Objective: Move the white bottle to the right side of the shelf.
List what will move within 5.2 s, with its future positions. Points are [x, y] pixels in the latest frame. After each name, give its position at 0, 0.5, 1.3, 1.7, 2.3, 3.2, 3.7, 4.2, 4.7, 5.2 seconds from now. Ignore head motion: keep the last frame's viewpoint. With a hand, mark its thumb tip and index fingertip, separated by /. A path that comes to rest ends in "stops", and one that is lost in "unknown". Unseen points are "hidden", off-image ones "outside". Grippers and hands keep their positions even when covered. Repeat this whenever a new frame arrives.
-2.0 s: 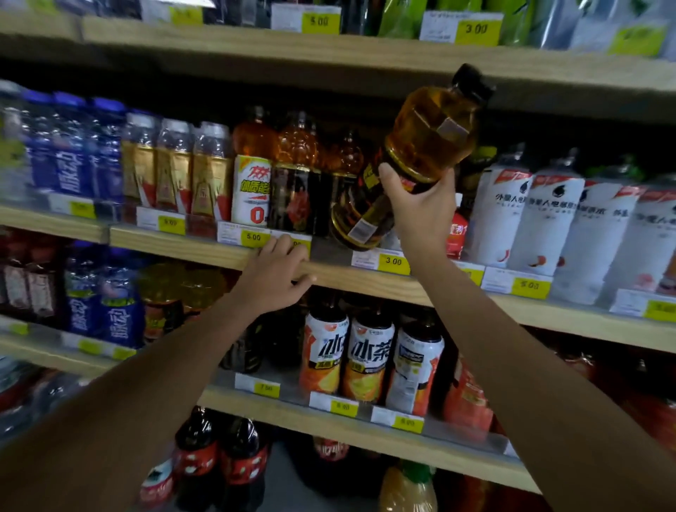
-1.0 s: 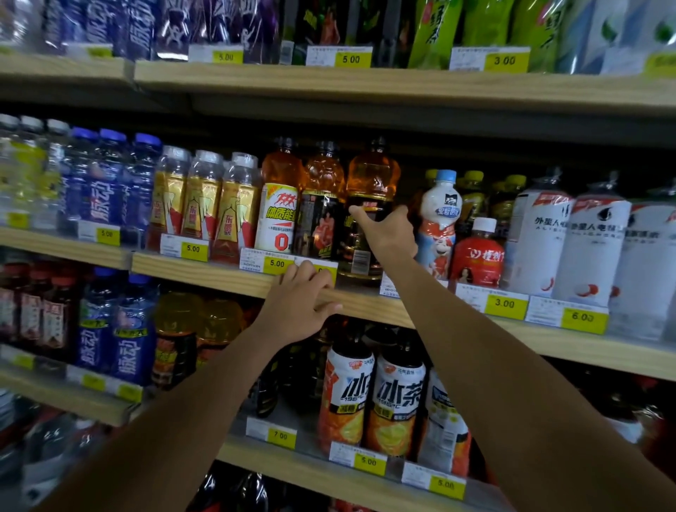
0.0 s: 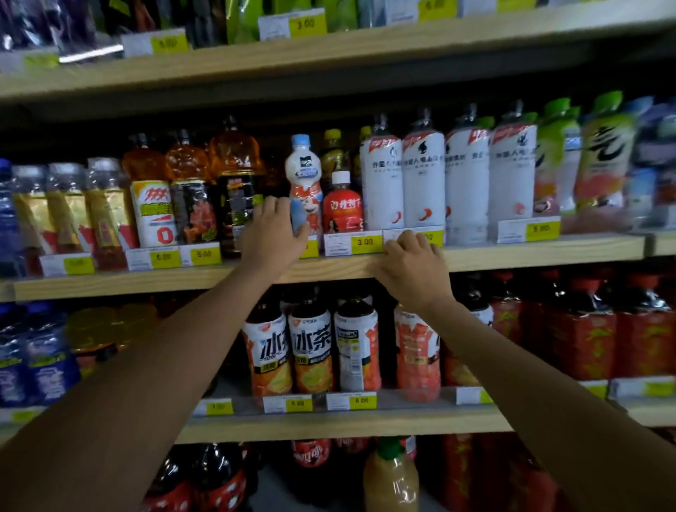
white bottle with blue cap: [305, 192] [306, 189] [300, 133] [412, 142] [669, 148] outside outside outside stops
left hand: [305, 218]/[286, 202] [315, 184]/[295, 188] [316, 140]/[281, 112] [430, 139]/[388, 124] outside/[648, 134] outside outside outside outside outside/[657, 184]
right hand: [376, 268]/[393, 257] [375, 264]/[397, 259] [370, 263]/[391, 246] [525, 258]/[543, 238] outside outside outside outside outside outside

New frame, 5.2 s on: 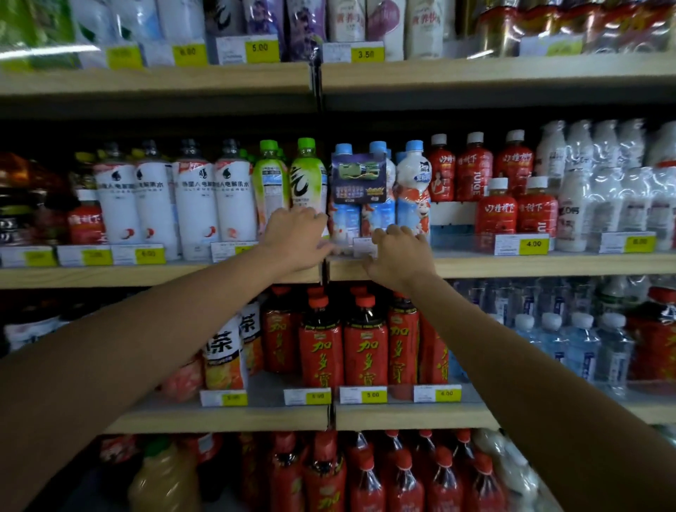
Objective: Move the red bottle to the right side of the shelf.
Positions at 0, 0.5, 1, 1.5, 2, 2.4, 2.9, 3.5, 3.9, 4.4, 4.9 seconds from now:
small red bottle with white cap: [88, 222] [88, 222] [88, 222] [88, 222] [85, 222] [79, 221] [49, 199] [192, 250] [348, 258] [453, 250] [478, 198]
left hand: [335, 238]/[319, 218] [176, 255]/[165, 232] [38, 276]/[29, 233] [54, 280]/[54, 240] [51, 278]/[52, 239] [52, 278]/[49, 242] [53, 277]/[51, 237] [160, 295]/[164, 260] [301, 284]/[303, 252] [388, 273]/[375, 252] [419, 271]/[413, 247]
right hand: [363, 254]/[377, 234] [201, 250]/[217, 231] [69, 253]/[89, 236] [59, 227]/[81, 209] [57, 218]/[77, 183] [49, 228]/[59, 185] [10, 199]/[13, 152] [149, 248]/[166, 194] [315, 249]/[346, 205] [432, 242]/[464, 195] [467, 186]/[513, 142]

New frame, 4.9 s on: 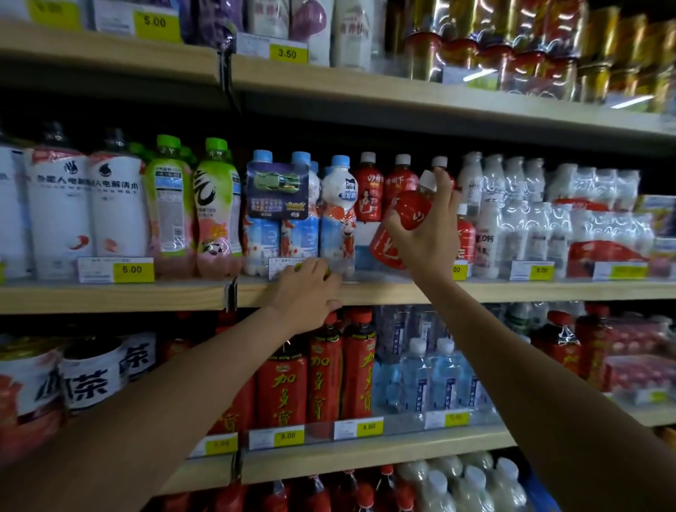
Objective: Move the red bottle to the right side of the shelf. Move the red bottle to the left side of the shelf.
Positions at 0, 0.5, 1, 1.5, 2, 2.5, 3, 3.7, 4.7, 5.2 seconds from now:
small red bottle with white cap: [404, 222] [382, 220] [373, 238] [371, 237] [375, 246] stops
wide red herbal tea bottle: [557, 343] [557, 343] [557, 343] [557, 343] [557, 343] [557, 343] [557, 343] [557, 343] [557, 343] [554, 356]
left hand: [342, 297]/[338, 269] [343, 296]/[339, 265] [343, 295]/[338, 264] [340, 296]/[331, 266] [339, 299]/[327, 269] [340, 368]/[329, 319] [353, 432]/[341, 402] [398, 433]/[389, 400] [578, 382]/[551, 341] [575, 354]/[543, 323]
right hand: [391, 209]/[436, 168] [372, 214]/[401, 175] [358, 231]/[383, 191] [366, 243]/[377, 211] [376, 290]/[383, 283] [365, 344]/[375, 308] [376, 426]/[390, 403] [434, 434]/[448, 416] [586, 430]/[581, 414] [574, 424]/[572, 411]

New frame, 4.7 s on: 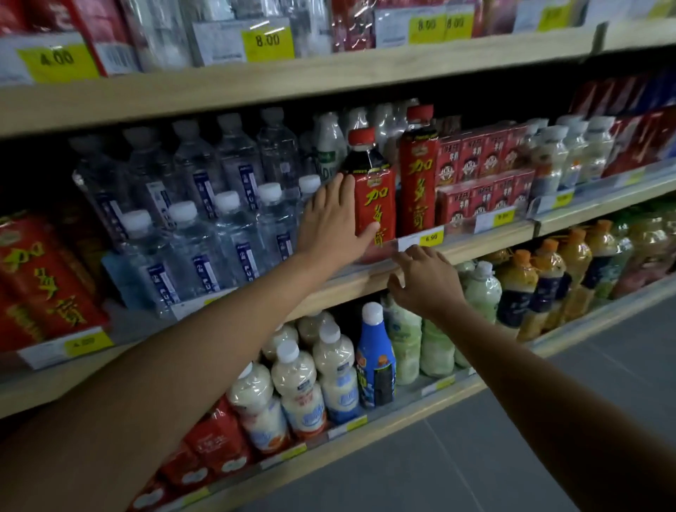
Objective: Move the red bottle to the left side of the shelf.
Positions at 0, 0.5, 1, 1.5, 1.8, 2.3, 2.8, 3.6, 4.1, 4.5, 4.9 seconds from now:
wide red herbal tea bottle: [369, 192] [370, 193] [374, 194] [382, 166] [298, 193] outside outside outside outside outside outside
left hand: [376, 219]/[347, 171] [387, 183]/[349, 148] [392, 190]/[353, 160] [400, 176]/[361, 123] [322, 197]/[269, 140] outside outside outside outside outside outside
right hand: [392, 276]/[398, 257] [385, 271]/[393, 256] [393, 271]/[398, 261] [402, 280]/[400, 247] [361, 277]/[374, 263] [125, 357]/[150, 333] outside outside outside outside outside

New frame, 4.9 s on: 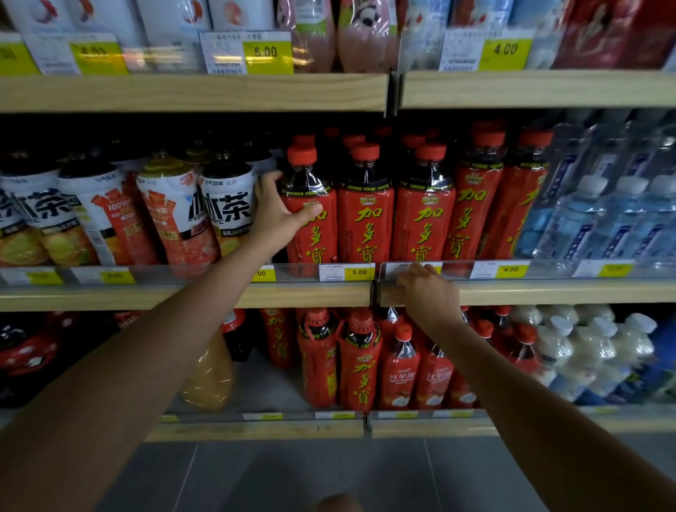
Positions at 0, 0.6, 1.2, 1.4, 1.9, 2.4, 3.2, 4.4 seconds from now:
slim red herbal tea bottle: outside outside outside outside outside outside outside [653, 192]
left hand: [318, 205]/[282, 175] [313, 198]/[280, 169] [400, 288]/[403, 257] [493, 308]/[489, 264] [675, 306]/outside outside outside [510, 316]/[515, 283]
right hand: [415, 293]/[403, 284] [414, 289]/[402, 281] [451, 297]/[449, 286] [547, 303]/[546, 289] outside outside outside [646, 227]/[668, 206]

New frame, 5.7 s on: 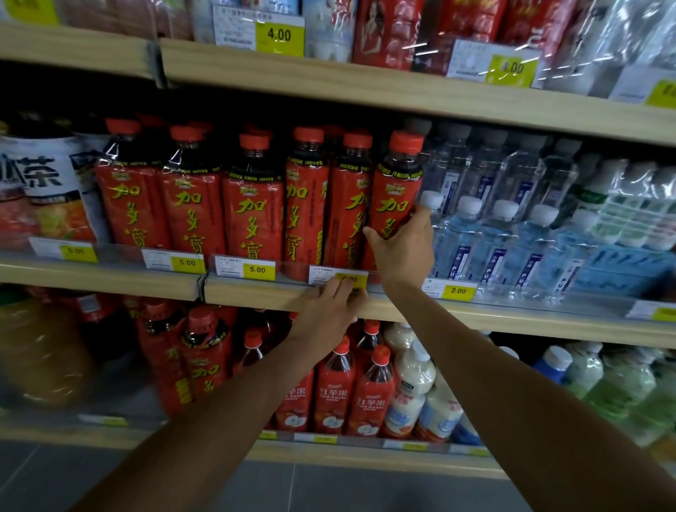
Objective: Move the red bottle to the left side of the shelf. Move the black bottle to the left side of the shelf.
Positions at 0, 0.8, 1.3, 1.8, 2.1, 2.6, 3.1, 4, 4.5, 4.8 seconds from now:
slim red herbal tea bottle: [392, 201] [389, 204] [402, 222] [402, 222] [402, 222] [402, 222] [402, 222] hidden hidden hidden
left hand: [352, 329]/[356, 300] [352, 327]/[358, 296] [351, 326]/[357, 298] [357, 327]/[357, 287] [377, 360]/[364, 307] [351, 469]/[338, 433] [435, 482]/[413, 442] outside unknown
right hand: [364, 226]/[406, 214] [365, 234]/[404, 220] [384, 241]/[403, 229] [413, 319]/[419, 309] [415, 362]/[416, 336] [390, 455]/[391, 431] [492, 470]/[490, 448] unknown

